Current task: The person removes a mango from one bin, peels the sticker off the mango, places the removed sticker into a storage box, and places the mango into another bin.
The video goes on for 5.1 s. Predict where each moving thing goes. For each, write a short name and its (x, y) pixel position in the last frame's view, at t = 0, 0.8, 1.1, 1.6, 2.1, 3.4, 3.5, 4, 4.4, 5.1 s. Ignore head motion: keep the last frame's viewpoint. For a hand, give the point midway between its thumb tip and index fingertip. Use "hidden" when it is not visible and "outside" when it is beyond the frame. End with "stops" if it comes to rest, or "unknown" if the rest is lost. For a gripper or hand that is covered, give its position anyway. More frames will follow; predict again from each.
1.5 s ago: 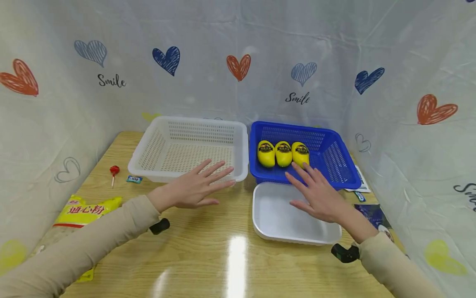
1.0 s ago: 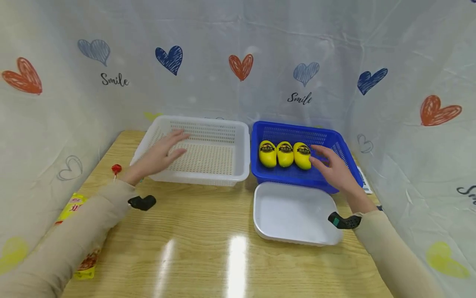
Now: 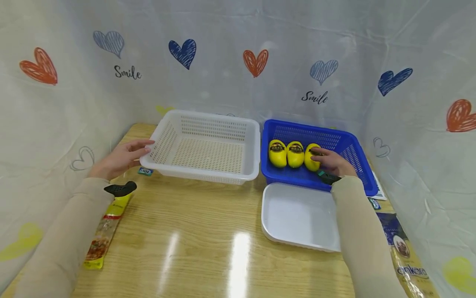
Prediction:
yellow mango: (313, 157) (318, 152) (303, 153) (242, 203) (224, 211) (224, 209) (224, 209) (223, 213) (224, 212) (225, 210)
round black and gold sticker: (316, 151) (320, 146) (305, 147) (243, 198) (224, 205) (224, 202) (224, 202) (224, 208) (224, 206) (225, 204)
left hand: (148, 145) (148, 145) (148, 146) (149, 146) (149, 146) (222, 200) (223, 201) (225, 206) (226, 204) (229, 203)
right hand: (310, 153) (314, 147) (302, 148) (241, 200) (220, 206) (229, 197) (229, 198) (228, 201) (227, 198) (225, 204)

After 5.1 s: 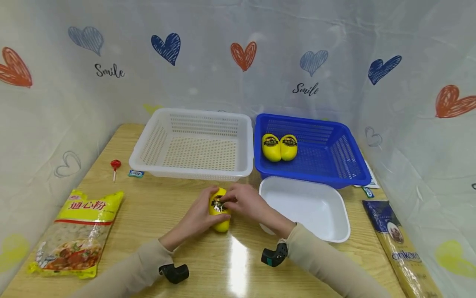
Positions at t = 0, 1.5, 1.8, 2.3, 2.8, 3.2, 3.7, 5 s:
yellow mango: (219, 210) (220, 211) (220, 211) (220, 211) (220, 211) (224, 213) (228, 214) (224, 154)
round black and gold sticker: (219, 204) (277, 206) stops
left hand: (223, 202) (221, 203) (221, 204) (221, 204) (221, 204) (223, 204) (208, 190) (140, 148)
right hand: (219, 204) (274, 206) (271, 205) (272, 206) (270, 210) (266, 197) (225, 207) (218, 147)

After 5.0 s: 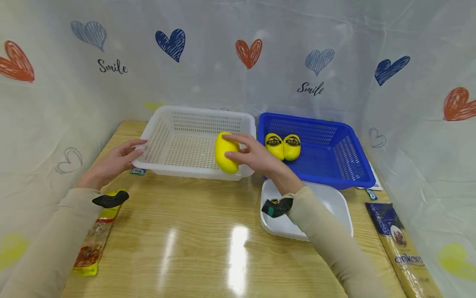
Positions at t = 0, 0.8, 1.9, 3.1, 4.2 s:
yellow mango: (227, 153) (208, 158) (215, 157) stops
yellow mango: (292, 147) (292, 147) (292, 147) (300, 150) (270, 172)
round black and gold sticker: (292, 141) (292, 141) (292, 141) (301, 144) (271, 166)
right hand: (222, 146) (203, 156) (305, 134) (296, 144) (270, 170)

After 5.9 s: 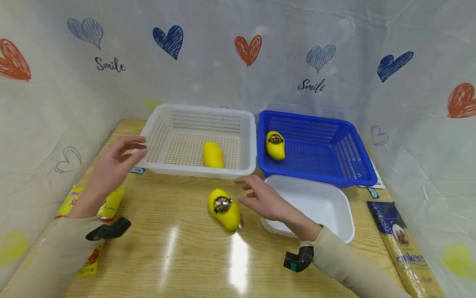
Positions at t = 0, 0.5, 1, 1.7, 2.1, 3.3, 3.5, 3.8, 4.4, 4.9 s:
round black and gold sticker: (222, 204) (220, 205) (225, 204) (229, 207) (228, 199) (299, 205) stops
left hand: (146, 147) (217, 205) (226, 205) stops
right hand: (234, 191) (232, 193) (228, 200) (230, 199) (231, 194) (296, 203) (296, 207) stops

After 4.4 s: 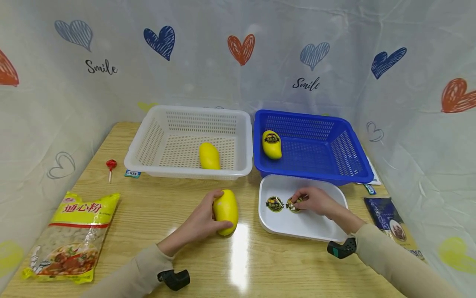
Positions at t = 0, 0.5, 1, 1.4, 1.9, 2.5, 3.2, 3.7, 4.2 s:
yellow mango: (226, 212) (226, 212) (226, 212) (226, 212) (229, 213) (219, 206) (224, 211) (227, 204) (227, 142)
left hand: (226, 208) (226, 208) (226, 208) (226, 208) (228, 206) (212, 205) (179, 173) (138, 146) (138, 151)
right hand: (292, 206) (292, 206) (293, 207) (292, 207) (281, 198) (226, 206) (217, 208) (222, 199) (220, 134)

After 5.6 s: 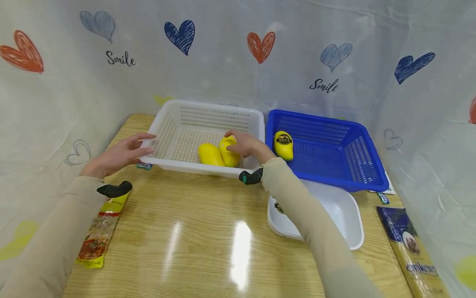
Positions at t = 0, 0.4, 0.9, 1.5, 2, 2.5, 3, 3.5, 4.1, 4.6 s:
yellow mango: (283, 145) (283, 145) (283, 145) (284, 146) (283, 146) (289, 144) (297, 151) (270, 187) (226, 209) (228, 209)
right hand: (224, 142) (255, 143) (305, 145) (283, 142) (282, 142) (284, 139) (295, 146) (266, 182) (220, 206) (226, 201)

